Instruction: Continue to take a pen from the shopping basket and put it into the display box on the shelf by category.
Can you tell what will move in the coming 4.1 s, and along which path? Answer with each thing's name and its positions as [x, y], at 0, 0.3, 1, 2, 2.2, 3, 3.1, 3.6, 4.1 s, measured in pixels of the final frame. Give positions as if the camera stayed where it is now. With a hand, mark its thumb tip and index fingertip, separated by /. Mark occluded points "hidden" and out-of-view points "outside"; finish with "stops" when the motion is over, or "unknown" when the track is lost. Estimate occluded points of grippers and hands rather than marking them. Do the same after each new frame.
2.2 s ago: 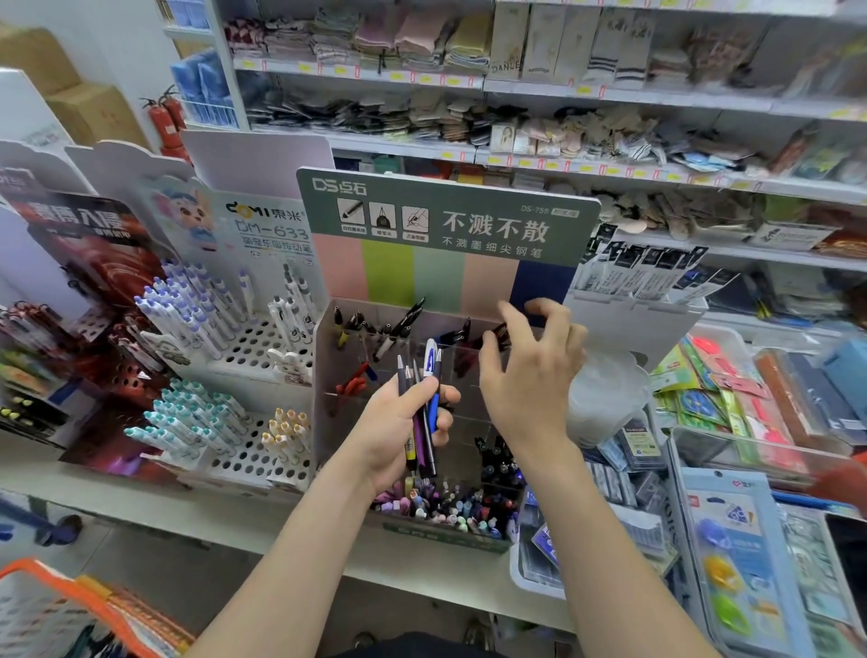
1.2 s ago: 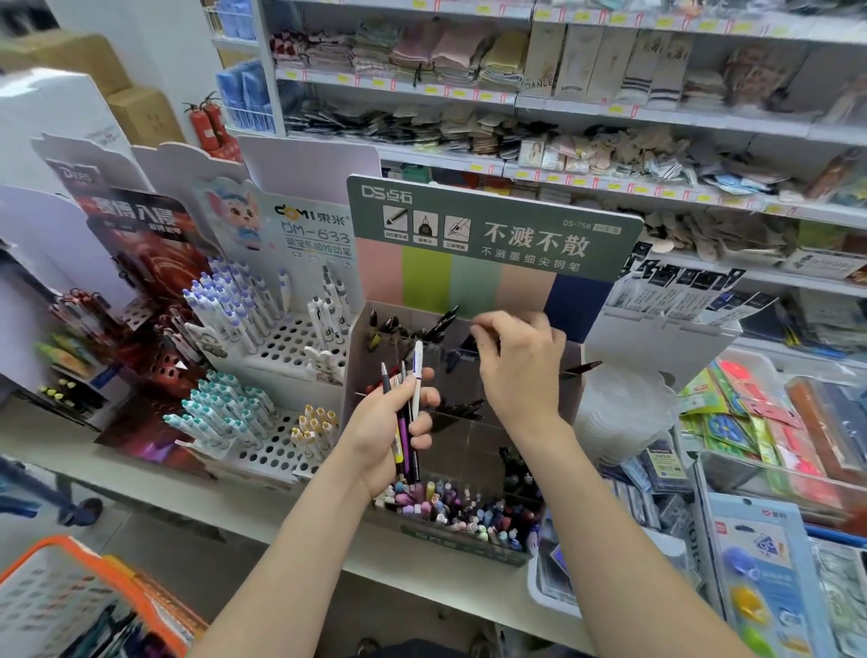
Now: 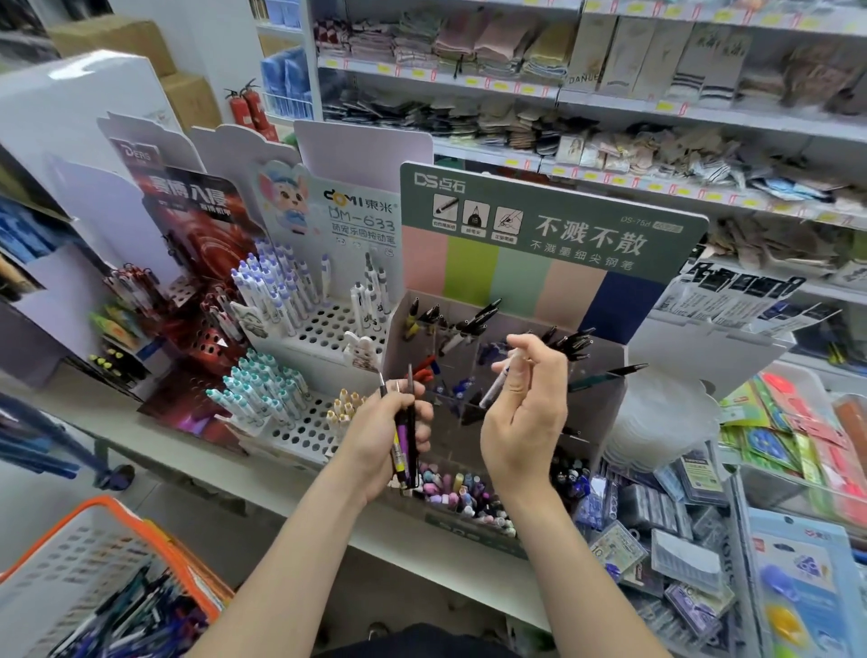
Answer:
small bunch of assorted pens: [404, 437] [435, 427] [472, 437] [368, 436] [372, 435] [430, 416] [433, 411] [439, 414] hidden
white pen with blue clip: [499, 381] [566, 391] [550, 410] hidden hidden hidden hidden hidden hidden
black pen: hidden hidden hidden [373, 423] [380, 417] [492, 388] hidden hidden hidden
purple pen: [402, 440] [436, 427] hidden [367, 436] [372, 431] [438, 407] [443, 405] [460, 408] [484, 360]
yellow pen: [396, 449] [429, 451] hidden [365, 456] [365, 449] [424, 431] [426, 425] [434, 429] [398, 410]
left hand: [412, 399]/[422, 393] [452, 390]/[470, 386] [490, 421]/[522, 398] [368, 414]/[371, 406] [374, 403]/[389, 405] [442, 379]/[457, 380] [446, 379]/[452, 382] [452, 394]/[470, 392] [396, 358]/[405, 370]
right hand: [526, 356]/[515, 339] [598, 369]/[588, 350] [572, 396]/[562, 376] [405, 434]/[404, 428] [415, 415]/[403, 420] [507, 378]/[510, 366] [499, 385]/[496, 378] [478, 367]/[471, 360] [513, 351]/[502, 334]

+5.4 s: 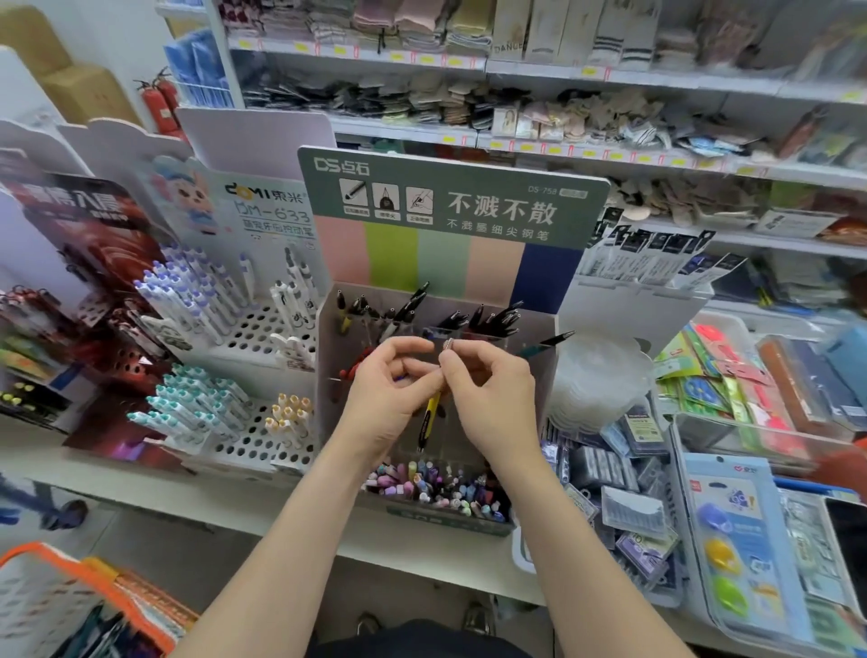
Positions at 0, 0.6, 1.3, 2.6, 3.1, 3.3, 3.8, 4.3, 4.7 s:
yellow pen: [432, 404] [353, 289] hidden hidden hidden hidden hidden hidden hidden
left hand: [442, 373]/[433, 353] [330, 349]/[347, 347] [240, 399]/[262, 406] outside outside outside outside outside outside
right hand: [447, 353]/[444, 344] [356, 264]/[357, 256] [291, 464]/[274, 466] outside outside/[128, 649] outside/[117, 657] outside outside outside

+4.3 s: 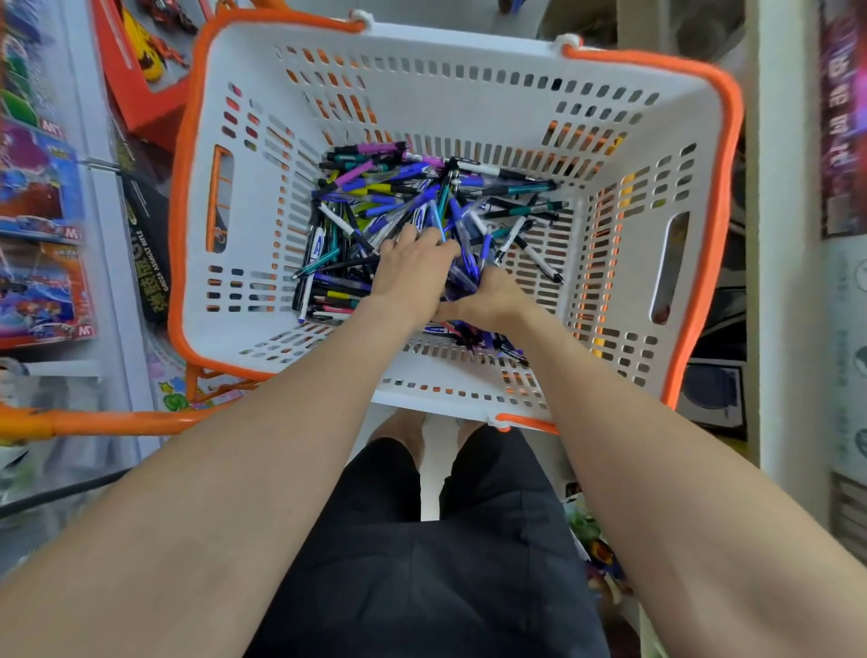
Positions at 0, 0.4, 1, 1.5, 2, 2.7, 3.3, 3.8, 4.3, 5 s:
bunch of mostly blue pens: [454, 265] [445, 264] [471, 248] [437, 261] [409, 176] [507, 120] [500, 145] [493, 135] [595, 270] outside
light blue pen: hidden hidden [455, 172] [395, 111] [287, 0] outside [443, 8] hidden hidden hidden
left hand: [429, 289]/[449, 250] [415, 262]/[403, 248] [523, 200]/[466, 217] [433, 190]/[431, 211] [418, 102]/[418, 139] [636, 97]/[584, 47] [644, 133]/[593, 102] [623, 136]/[582, 88] [712, 271]/[750, 238] outside
right hand: [433, 314]/[453, 297] [468, 306]/[485, 310] [459, 294]/[501, 253] [490, 273]/[488, 262] [511, 269]/[477, 265] [505, 199]/[447, 165] [540, 152]/[470, 112] [534, 139]/[456, 101] outside/[843, 74] outside

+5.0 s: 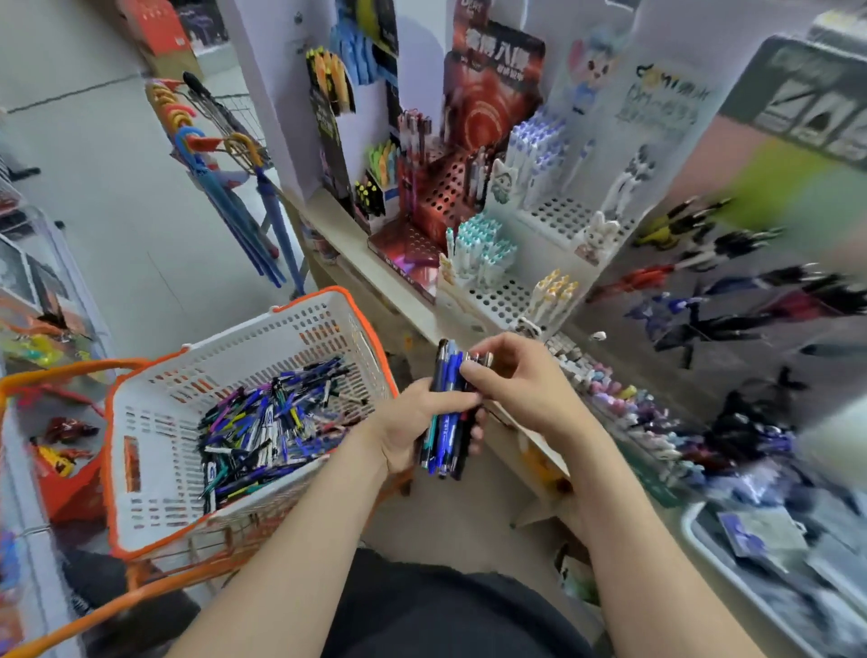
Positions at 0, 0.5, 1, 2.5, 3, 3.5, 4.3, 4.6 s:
bunch of mostly blue pens: [450, 410] [592, 448] [617, 407] [655, 435] [626, 409] [652, 440] [663, 440] [636, 414]
clear pen with blue cap: hidden hidden hidden [733, 376] [652, 382] hidden hidden hidden
light blue pen: hidden hidden hidden hidden hidden hidden [766, 381] [716, 397]
red and black pen: hidden [629, 417] hidden [667, 459] [664, 460] [661, 461] [670, 457] [650, 413]
left hand: [483, 402]/[485, 408] [632, 460]/[636, 448] [646, 398]/[676, 396] [689, 451]/[708, 454] [655, 371]/[680, 389] [695, 431]/[709, 447] [699, 447]/[723, 455] [674, 374]/[699, 412]
right hand: [466, 365]/[472, 360] [653, 367]/[662, 368] [670, 413]/[670, 396] [785, 355]/[760, 353] [666, 446]/[665, 428] [678, 370]/[662, 379] outside/[831, 341] [764, 402]/[728, 383]

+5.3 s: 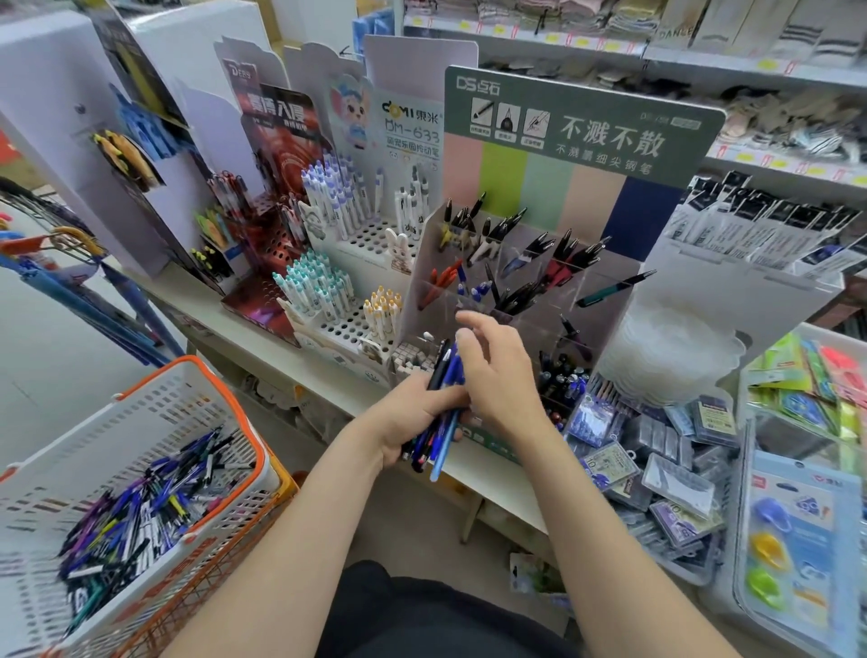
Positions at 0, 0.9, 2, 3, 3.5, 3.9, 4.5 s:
bunch of mostly blue pens: [439, 407] [433, 377] [463, 325] [467, 314] [470, 307] [475, 302] [483, 315]
light blue pen: [446, 437] [446, 390] [475, 326] [481, 322] [484, 320] [491, 311] [567, 295]
black pen: hidden hidden hidden [472, 336] [542, 256] hidden hidden
left hand: [478, 391]/[477, 405] [454, 339]/[468, 360] [492, 307]/[492, 312] [499, 292]/[509, 304] [488, 288]/[496, 290] [499, 284]/[504, 291] [503, 313]/[510, 316]
right hand: [461, 336]/[449, 323] [434, 416]/[435, 396] [600, 238]/[601, 232] [492, 275]/[488, 279] [575, 238]/[575, 229] [534, 283]/[529, 280] [608, 270]/[610, 267]

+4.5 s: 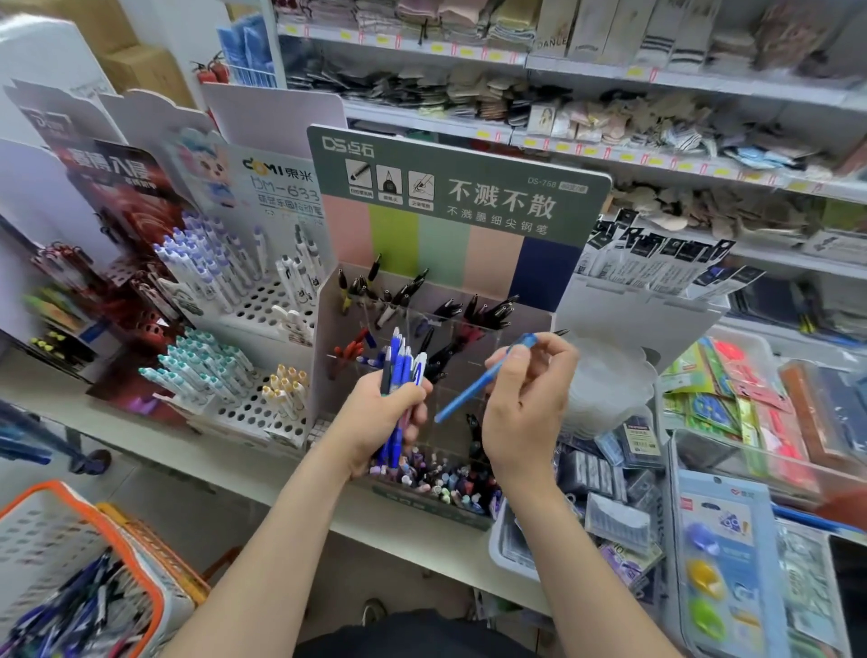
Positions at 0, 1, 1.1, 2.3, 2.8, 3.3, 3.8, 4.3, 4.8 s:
bunch of mostly blue pens: [398, 397] [378, 404] [384, 405] [288, 396] [305, 401] [341, 388] [381, 380] [343, 384] [260, 399]
white pen with blue clip: [419, 370] [405, 389] [413, 390] [342, 428] hidden hidden hidden hidden hidden
red and black pen: hidden [388, 426] [394, 425] hidden [324, 403] [394, 358] [492, 312] hidden hidden
white pen with blue clip: hidden hidden hidden hidden [314, 371] [353, 371] [400, 354] [374, 367] [332, 427]
grey and blue pen: hidden hidden hidden hidden hidden hidden hidden [355, 366] [271, 377]
left hand: [420, 392]/[428, 392] [404, 401]/[414, 416] [410, 398]/[422, 414] [306, 382]/[306, 373] [327, 387]/[338, 387] [369, 374]/[371, 365] [401, 359]/[414, 356] [361, 357]/[382, 359] [274, 368]/[295, 378]
right hand: [520, 349]/[522, 345] [418, 368]/[410, 371] [421, 367]/[415, 375] [345, 410]/[336, 400] [334, 359]/[324, 371] [427, 322]/[423, 308] [496, 296]/[496, 283] [393, 325]/[385, 320] [329, 405]/[324, 394]

